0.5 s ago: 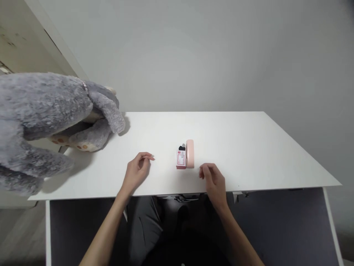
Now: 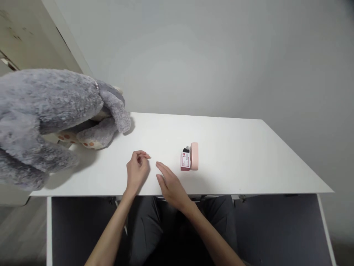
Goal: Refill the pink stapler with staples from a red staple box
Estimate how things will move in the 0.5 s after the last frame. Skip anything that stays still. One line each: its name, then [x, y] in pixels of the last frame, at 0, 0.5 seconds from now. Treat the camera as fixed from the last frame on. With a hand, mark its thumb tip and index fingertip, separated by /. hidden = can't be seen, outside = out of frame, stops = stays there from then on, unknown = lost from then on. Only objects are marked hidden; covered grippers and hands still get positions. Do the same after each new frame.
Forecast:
right hand: [158, 176]/[153, 164] [157, 156]/[161, 147]

